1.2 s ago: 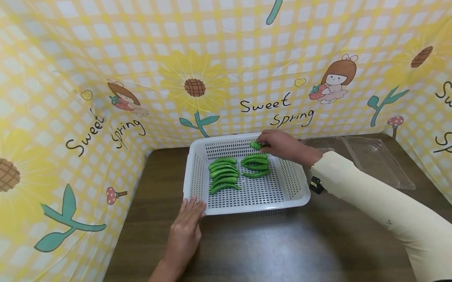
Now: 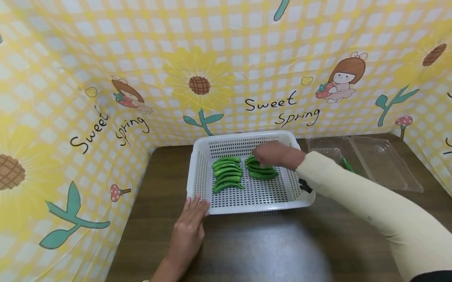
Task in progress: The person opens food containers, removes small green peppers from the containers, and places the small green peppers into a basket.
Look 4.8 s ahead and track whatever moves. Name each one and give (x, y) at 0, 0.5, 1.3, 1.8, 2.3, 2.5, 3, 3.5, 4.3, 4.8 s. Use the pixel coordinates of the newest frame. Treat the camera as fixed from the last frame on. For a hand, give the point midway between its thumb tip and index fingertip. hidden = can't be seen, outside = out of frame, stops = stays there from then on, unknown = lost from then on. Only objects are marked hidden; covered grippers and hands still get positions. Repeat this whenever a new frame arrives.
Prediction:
small green pepper: (347, 165) (347, 165) (328, 165) (317, 144) (287, 135) (276, 132) (255, 136) (252, 174) (264, 177) (264, 177)
right hand: (255, 164) (317, 152) (319, 167) (310, 146) (282, 138) (271, 136) (249, 141) (251, 170) (266, 158) (322, 175)

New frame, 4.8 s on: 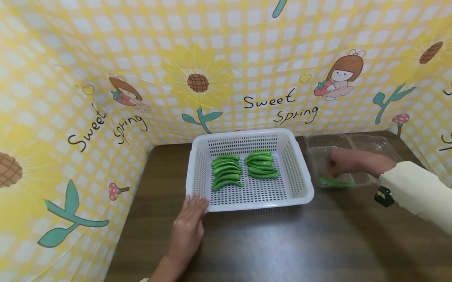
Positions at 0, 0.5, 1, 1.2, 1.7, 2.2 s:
small green pepper: (335, 184) (331, 181) (320, 146) (320, 140) (303, 128) hidden
right hand: (320, 172) (318, 177) (310, 149) (308, 141) (292, 131) unknown

